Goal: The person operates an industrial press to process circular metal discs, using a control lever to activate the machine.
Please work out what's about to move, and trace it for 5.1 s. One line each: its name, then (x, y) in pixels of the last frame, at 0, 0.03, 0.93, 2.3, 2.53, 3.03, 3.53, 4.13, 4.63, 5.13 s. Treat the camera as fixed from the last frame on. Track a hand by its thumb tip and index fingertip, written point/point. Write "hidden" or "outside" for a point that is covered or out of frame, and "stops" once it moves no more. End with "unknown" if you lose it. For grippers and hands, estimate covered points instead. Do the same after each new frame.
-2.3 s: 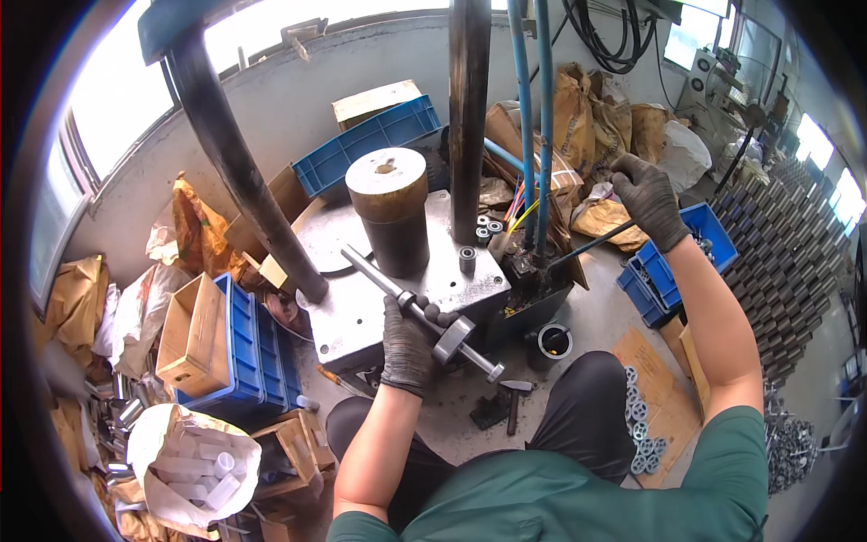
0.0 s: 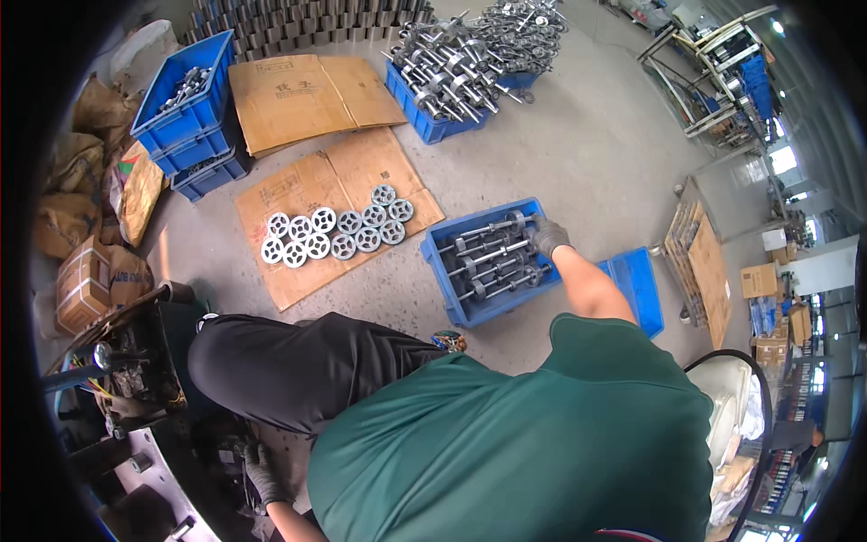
stepped steel shaft: hidden hidden hidden hidden hidden hidden outside (169, 521) (159, 462) (165, 464)
small ring bearing: (136, 458) (136, 458) (136, 458) (136, 458) (136, 458) (136, 458) (137, 456) (125, 462) (115, 438) (161, 470)
left hand: (260, 446)/(259, 440) (260, 446)/(259, 441) outside (518, 473)/(522, 475) (512, 487)/(515, 488) (504, 521)/(505, 520) outside (210, 526)/(199, 526) (206, 491)/(195, 493) (212, 482)/(205, 483)
right hand: (529, 235)/(534, 220) (531, 234)/(538, 219) (177, 319)/(175, 315) (191, 337)/(196, 332) (202, 346)/(206, 337) (172, 453)/(168, 450) (144, 458)/(137, 455) (131, 469)/(128, 464) (105, 428)/(106, 433) (151, 480)/(163, 477)

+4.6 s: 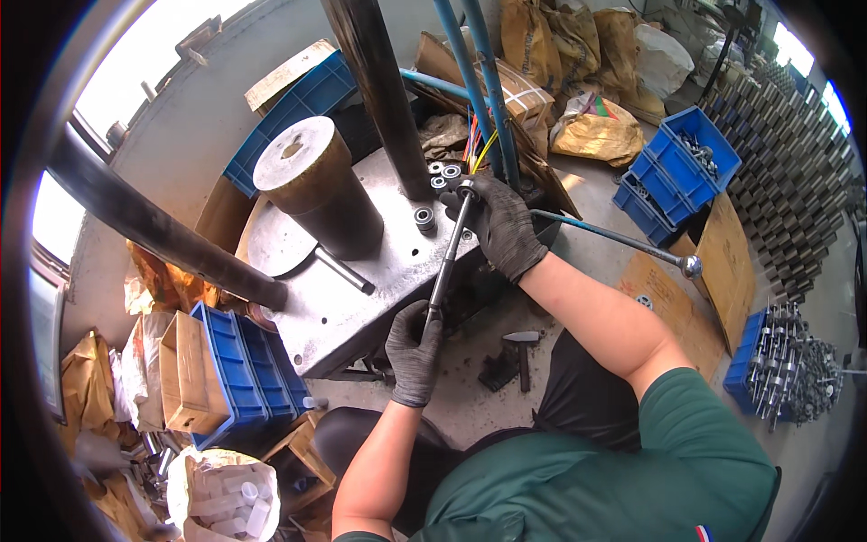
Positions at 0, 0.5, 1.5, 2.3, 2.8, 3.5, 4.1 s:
stepped steel shaft: (450, 255) (459, 267) (694, 402) (681, 406) (670, 409) (654, 418) (653, 417)
small ring bearing: (469, 191) (460, 266) hidden hidden hidden hidden hidden
left hand: (437, 321)/(425, 303) (447, 327)/(442, 317) (445, 375)/(447, 362) (435, 379)/(436, 370) (447, 377)/(446, 367) (439, 380)/(439, 372) (433, 382)/(433, 373)
right hand: (482, 179)/(467, 176) (445, 252)/(446, 266) (707, 388)/(699, 396) (688, 395)/(680, 400) (670, 397)/(668, 400) (656, 408)/(649, 411) (647, 409)/(643, 411)

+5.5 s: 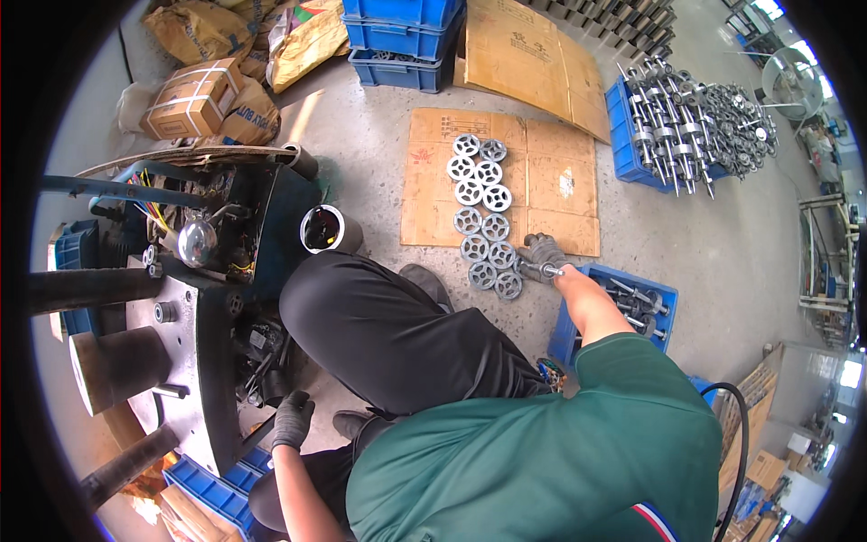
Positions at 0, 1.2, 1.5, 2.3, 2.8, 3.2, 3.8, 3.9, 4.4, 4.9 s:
stepped steel shaft: (538, 268) (613, 234) (628, 204) (213, 391) (229, 386) (205, 400) (181, 406) (160, 428) hidden hidden
steel sleeve tube: (171, 390) (171, 390) (171, 390) (171, 390) (170, 389) (172, 390) (132, 392) (117, 416) hidden hidden
small ring bearing: (549, 271) (634, 230) (654, 198) (191, 392) (209, 386) (190, 402) (165, 407) (142, 431) hidden hidden
round slotted metal disc: (526, 262) (560, 248) (542, 236) (266, 432) (278, 420) (239, 422) (225, 424) (196, 443) (77, 382) (80, 362)
blue control lever with ball knob: (190, 244) (190, 244) (190, 244) (190, 244) (192, 258) (221, 219) (208, 231) (205, 236) (204, 235) (215, 228)
left hand: (310, 405)/(305, 398) (309, 395)/(304, 385) (304, 378)/(298, 368) (248, 392)/(246, 382) (259, 382)/(264, 373) (221, 394)/(235, 377) (214, 394)/(216, 392) (185, 415)/(186, 409) (65, 371)/(65, 377) (65, 347)/(65, 352)
right hand: (524, 268)/(521, 251) (567, 230)/(562, 233) (550, 218)/(539, 201) (230, 402)/(225, 379) (173, 287)/(163, 260) (239, 292)/(214, 184) (222, 292)/(183, 244) (215, 302)/(159, 241) (214, 310)/(195, 245) (250, 309)/(246, 268)

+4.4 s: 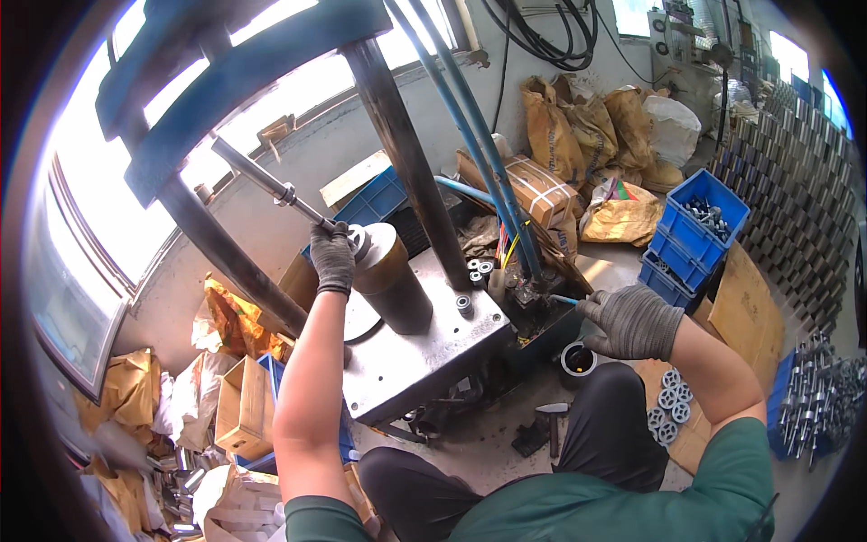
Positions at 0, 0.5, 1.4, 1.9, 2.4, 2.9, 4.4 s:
stepped steel shaft: (303, 209) (327, 182) (331, 181) (335, 187) (338, 190) (339, 189) (343, 197)
steel sleeve tube: (248, 168) (299, 125) (304, 115) (311, 121) (316, 128) (320, 128) (324, 140)
small ring bearing: (284, 195) (318, 167) (322, 164) (326, 169) (329, 173) (330, 172) (335, 183)
round slotted metal disc: (352, 243) (364, 239) stops
blue control lever with ball knob: (580, 304) (587, 306) (599, 327) (600, 328) (587, 285) (588, 296) (599, 327)
left hand: (341, 222)/(336, 223) (357, 215)/(349, 216) (357, 209)/(356, 214) (359, 209)/(359, 215) (358, 208)/(362, 214) (359, 207)/(360, 214) (349, 212)/(356, 211)
right hand: (589, 343)/(592, 306) (608, 359)/(603, 340) (630, 379)/(631, 373) (629, 379)/(626, 370) (605, 249)/(602, 246) (614, 284)/(594, 262) (629, 383)/(633, 380)

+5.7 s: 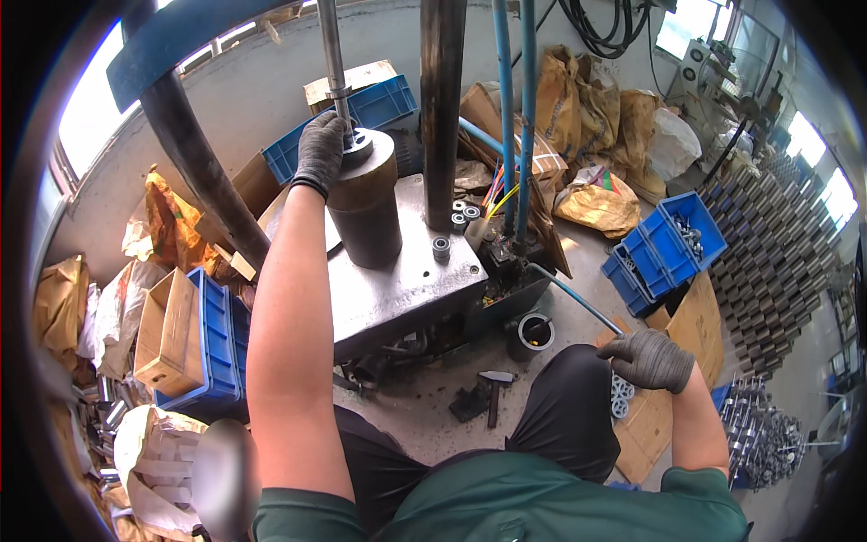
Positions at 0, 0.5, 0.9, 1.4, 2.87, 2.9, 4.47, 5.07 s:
small ring bearing: (440, 244) (440, 244) (440, 244) (440, 244) (435, 236) (435, 238) (476, 330) (450, 284)
blue control lever with ball knob: (583, 304) (583, 299) (581, 295) (591, 257) (577, 214) (578, 215) (600, 290) (600, 290)
left hand: (343, 124)/(353, 123) (344, 112)/(347, 107) (332, 100)/(341, 109) (326, 97)/(341, 112) (444, 255)/(441, 245) (444, 255)/(439, 246) (333, 137)/(320, 123) (323, 79)/(333, 102)
right hand: (617, 361)/(605, 351) (619, 356)/(606, 345) (621, 342)/(609, 329) (630, 213)/(632, 205) (568, 129)/(593, 118) (567, 129)/(596, 117) (473, 342)/(472, 328) (446, 296)/(443, 286)

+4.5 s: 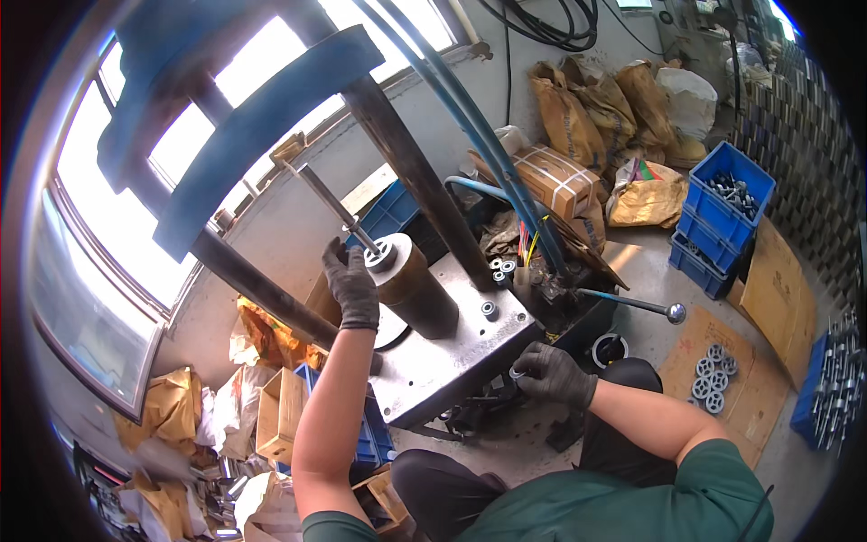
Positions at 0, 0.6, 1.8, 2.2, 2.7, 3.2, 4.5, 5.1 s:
stepped steel shaft: (359, 233) (351, 226) (355, 227) (361, 223) (369, 215) stops
steel sleeve tube: (327, 194) (318, 194) (285, 187) (287, 181) (318, 142) (312, 149) stops
small ring bearing: (352, 225) (345, 222) (326, 206) (328, 202) (344, 175) stops
small ring bearing: (518, 373) (485, 341) (392, 249) stops
round slotted metal disc: (381, 256) (378, 250) (369, 226) (369, 224) (376, 213) stops
blue control lever with ball knob: (627, 302) (627, 302) (615, 299) (581, 241) (591, 257) (609, 287) (620, 314) (587, 260)
left hand: (362, 254)/(350, 245) (338, 211)/(356, 222) (320, 198)/(341, 204) (319, 191)/(338, 201) (338, 165)/(357, 181) stops
right hand: (519, 383)/(518, 371) (485, 351)/(483, 343) (633, 317)/(642, 305) (525, 198)/(553, 170) (562, 206)/(562, 173) (631, 283)/(631, 276) (654, 363)/(643, 353) (567, 186)/(565, 179)

